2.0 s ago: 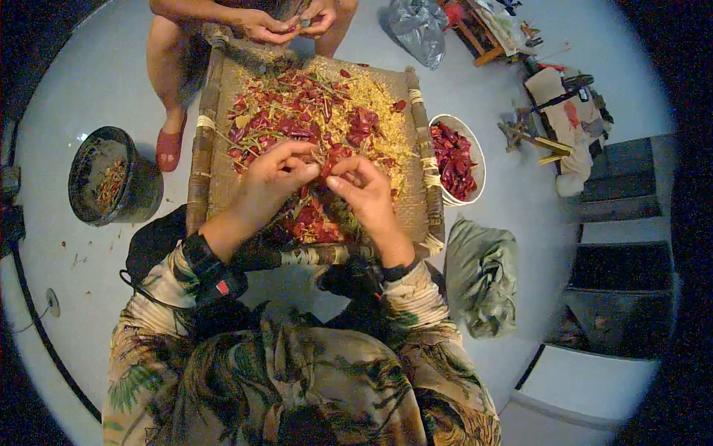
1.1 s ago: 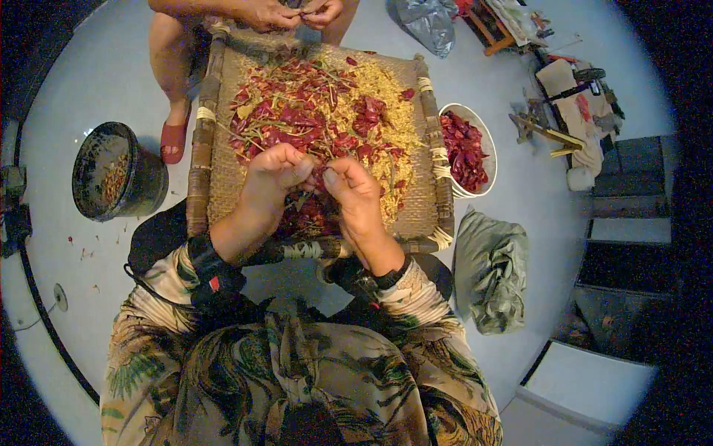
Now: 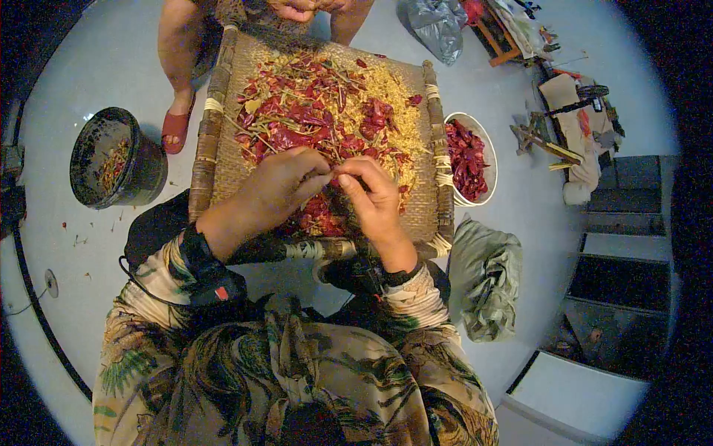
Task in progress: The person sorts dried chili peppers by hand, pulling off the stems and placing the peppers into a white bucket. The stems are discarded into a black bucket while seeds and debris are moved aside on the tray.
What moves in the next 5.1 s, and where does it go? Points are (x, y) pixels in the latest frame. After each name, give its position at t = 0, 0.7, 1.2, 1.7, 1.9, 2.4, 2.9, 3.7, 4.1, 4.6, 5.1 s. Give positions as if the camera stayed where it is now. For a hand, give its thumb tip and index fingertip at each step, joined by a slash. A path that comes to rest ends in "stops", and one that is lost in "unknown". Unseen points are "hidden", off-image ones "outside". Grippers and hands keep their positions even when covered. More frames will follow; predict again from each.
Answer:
dried red chili pepper: (335, 176) (330, 178) (369, 169) (354, 137) (358, 144) (368, 159) (371, 174) (394, 177) (404, 178) (467, 170) hidden
slender dried red chili pepper: hidden hidden hidden hidden (323, 121) (348, 150) (358, 154) (367, 163) (405, 150) (475, 161) hidden
bunch of chili stems: hidden hidden (300, 165) (266, 133) (274, 136) (300, 152) (313, 159) (328, 158) hidden hidden hidden
left hand: (325, 181)/(320, 172) (325, 185)/(317, 179) (311, 146)/(311, 156) (265, 111)/(272, 121) (277, 117)/(280, 127) (301, 133)/(302, 146) (315, 150)/(312, 155) (325, 161)/(319, 163) (326, 167)/(324, 179) (328, 174)/(323, 182) (331, 177)/(324, 184)
right hand: (344, 178)/(342, 172) (335, 185)/(336, 180) (375, 161)/(372, 157) (336, 135)/(340, 137) (316, 128)/(340, 133) (348, 160)/(351, 153) (358, 170)/(364, 158) (376, 163)/(363, 145) (413, 153)/(405, 143) (482, 162)/(475, 155) (364, 136)/(368, 124)

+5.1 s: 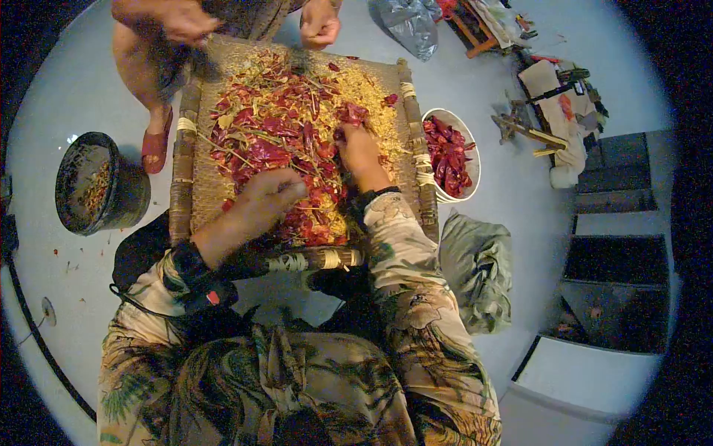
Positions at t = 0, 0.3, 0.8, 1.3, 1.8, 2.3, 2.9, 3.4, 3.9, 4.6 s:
broad dried red chili pepper: (341, 135) (336, 145) (318, 178) (310, 178) (308, 183) (314, 183) stops
left hand: (305, 189)/(298, 197) (304, 188)/(299, 193) (310, 186)/(307, 176) (296, 169)/(285, 183) (296, 169)/(279, 183) (308, 180)/(300, 179) (303, 176)/(302, 189) (293, 178)/(284, 183) (299, 175)/(299, 180) (306, 193)/(301, 183)
right hand: (340, 142)/(343, 129) (350, 143)/(344, 137) (331, 179)/(320, 171) (328, 176)/(308, 180) (319, 184)/(315, 192) (328, 178)/(324, 185) (336, 184)/(325, 175) (331, 172)/(331, 168) (318, 188)/(315, 189) (322, 188)/(324, 189)

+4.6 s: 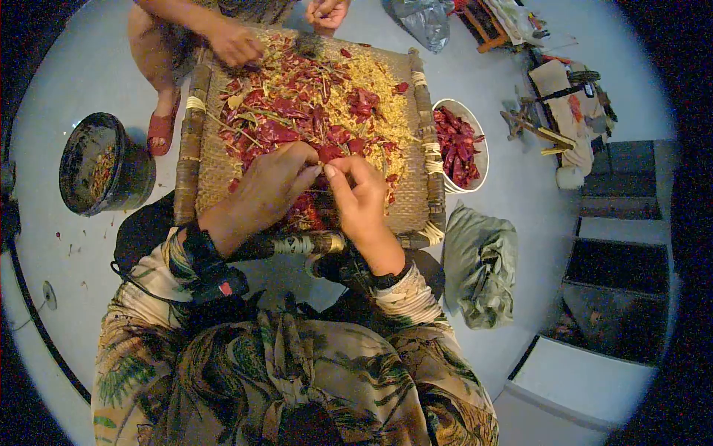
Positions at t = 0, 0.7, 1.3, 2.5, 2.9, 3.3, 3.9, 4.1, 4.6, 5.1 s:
broad dried red chili pepper: (326, 162) (322, 169) (333, 161) (450, 135) hidden hidden hidden hidden hidden hidden
dried red chili pepper: hidden hidden hidden hidden hidden hidden (285, 110) (291, 113) (305, 157) (306, 161)
bunch of chili stems: hidden (293, 165) hidden (302, 156) (298, 153) (242, 125) (235, 127) (244, 131) (268, 144) (274, 150)
left hand: (317, 171)/(311, 161) (314, 168)/(311, 166) (317, 161)/(317, 163) (295, 151)/(301, 153) (292, 135)/(308, 135) (246, 102)/(245, 113) (239, 102)/(239, 110) (251, 110)/(251, 115) (298, 144)/(298, 144) (303, 146)/(292, 156)
right hand: (333, 167)/(335, 169) (329, 173)/(330, 174) (330, 169)/(345, 132) (459, 135)/(449, 128) (455, 141)/(450, 137) (334, 140)/(335, 134) (287, 120)/(295, 109) (293, 125)/(298, 110) (297, 169)/(306, 140) (303, 171)/(306, 159)

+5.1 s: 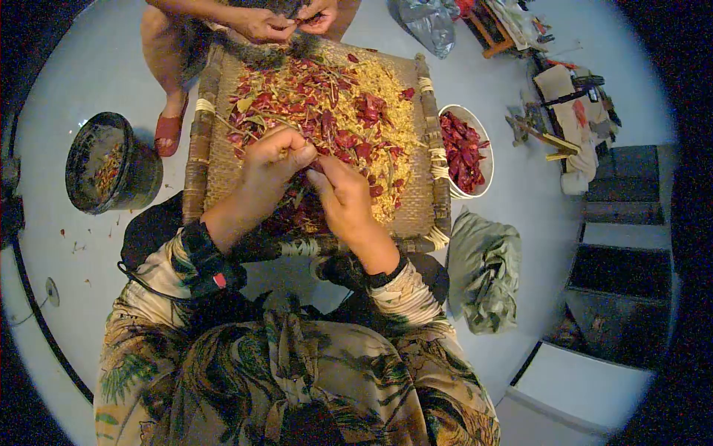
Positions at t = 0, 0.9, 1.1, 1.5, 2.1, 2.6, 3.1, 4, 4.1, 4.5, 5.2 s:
dried red chili pepper: (315, 165) (326, 161) (354, 142) (351, 142) (341, 126) (352, 165) (356, 165) (354, 174) stops
long dried red chili pepper: hidden hidden hidden hidden hidden (346, 138) (331, 151) (333, 170) stops
bunch of chili stems: (284, 154) (296, 144) (270, 122) (280, 141) (268, 141) (302, 156) (301, 158) (300, 163) hidden hidden hidden
left hand: (313, 151)/(302, 160) (290, 131)/(286, 145) (263, 107)/(268, 118) (277, 123)/(288, 125) (275, 123)/(281, 127) (327, 160)/(319, 162) (309, 163)/(302, 161) (323, 172)/(315, 174) (324, 169)/(316, 174) (326, 166)/(320, 176) (325, 167)/(323, 177)
right hand: (312, 175)/(315, 163) (327, 171)/(329, 163) (351, 145)/(354, 140) (346, 149)/(349, 137) (331, 130)/(343, 133) (355, 141)/(350, 142) (339, 166)/(347, 138) (331, 173)/(331, 167) (334, 169)/(332, 163) stops

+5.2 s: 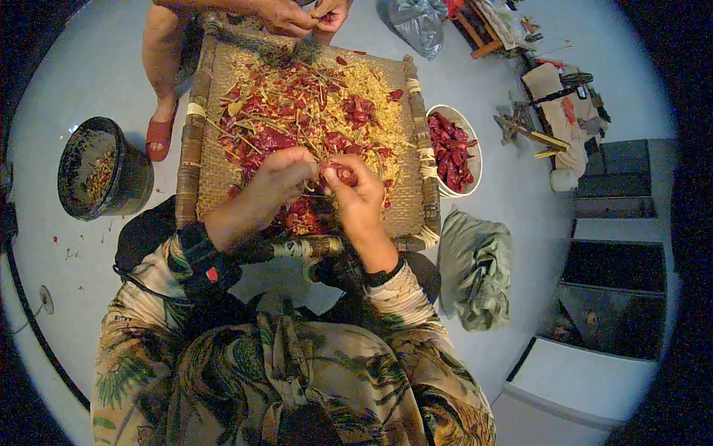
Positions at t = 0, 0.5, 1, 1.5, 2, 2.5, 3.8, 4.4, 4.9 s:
dried red chili pepper: (346, 176) (338, 172) (352, 167) (365, 158) (472, 146) hidden hidden hidden hidden
long dried red chili pepper: (326, 172) (322, 203) (333, 196) (352, 169) (464, 150) hidden hidden hidden hidden
dried red chili pepper: hidden hidden hidden hidden (381, 109) (370, 101) (332, 156) (331, 158) (342, 157)
bunch of chili stems: hidden (310, 176) (301, 157) (301, 151) (306, 149) hidden (297, 165) stops
left hand: (315, 168)/(314, 178) (316, 164)/(316, 173) (300, 145)/(299, 157) (295, 144)/(299, 154) (299, 145)/(310, 146) (305, 150)/(295, 156) (318, 169)/(311, 172) (316, 170)/(309, 173) (314, 170)/(306, 163)
right hand: (327, 173)/(328, 165) (329, 165)/(327, 161) (342, 164)/(339, 156) (349, 153)/(347, 147) (467, 145)/(484, 147) (360, 115)/(368, 103) (339, 158)/(326, 145) (327, 168)/(323, 169) (332, 164)/(331, 168)

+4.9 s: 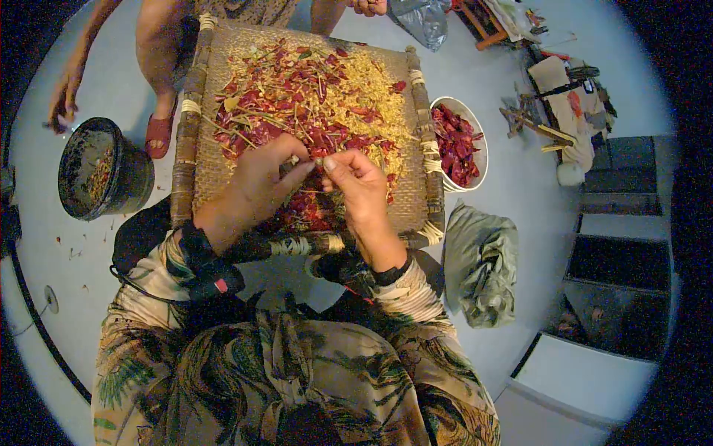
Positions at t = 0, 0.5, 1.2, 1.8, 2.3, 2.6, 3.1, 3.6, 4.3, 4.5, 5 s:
dried red chili pepper: (319, 159) (307, 166) (304, 178) (304, 173) (347, 152) (471, 133) hidden hidden hidden hidden hidden
dried red chili pepper: hidden hidden hidden hidden hidden hidden (364, 129) (350, 147) (327, 165) (327, 161) (319, 152)
bunch of chili stems: (294, 161) (296, 169) (290, 164) (286, 159) (285, 141) (268, 146) (275, 153) (283, 157) (294, 163) (289, 159) (284, 155)
left hand: (308, 167)/(299, 160) (310, 176)/(302, 168) (304, 171)/(304, 173) (296, 158)/(293, 160) (286, 137)/(286, 140) (274, 124)/(277, 137) (284, 131)/(284, 139) (302, 151)/(298, 155) (315, 171)/(313, 164) (315, 167)/(308, 162) (304, 160)/(300, 157)
right hand: (328, 160)/(327, 164) (321, 172)/(320, 175) (319, 172)/(318, 173) (318, 175)/(322, 165) (348, 155)/(352, 147) (465, 133)/(473, 129) (370, 137)/(378, 128) (356, 143)/(361, 144) (335, 159)/(333, 147) (331, 162)/(327, 145) (315, 165)/(323, 140)

